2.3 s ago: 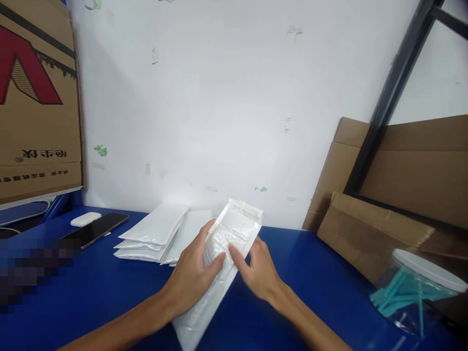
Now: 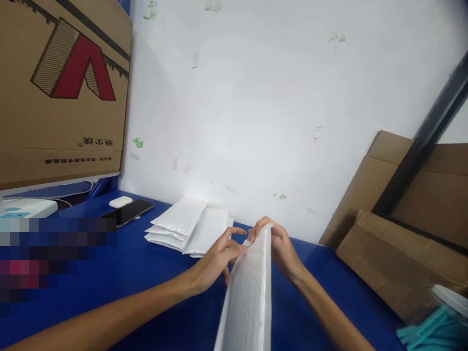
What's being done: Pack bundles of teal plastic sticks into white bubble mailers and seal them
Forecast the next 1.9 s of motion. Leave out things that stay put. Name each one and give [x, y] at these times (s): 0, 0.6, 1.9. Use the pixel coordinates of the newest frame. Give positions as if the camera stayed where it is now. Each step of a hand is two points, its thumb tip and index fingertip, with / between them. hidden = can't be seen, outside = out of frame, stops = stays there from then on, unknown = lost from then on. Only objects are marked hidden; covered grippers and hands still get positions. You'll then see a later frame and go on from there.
white bubble mailer: [249, 297] [216, 239] [227, 239]
stack of white bubble mailers: [176, 223] [173, 225] [192, 229]
left hand: [247, 243]/[248, 233] [201, 203]/[198, 205] [179, 197]/[176, 212]
right hand: [261, 234]/[258, 234] [215, 210]/[214, 202] [245, 223]/[247, 229]

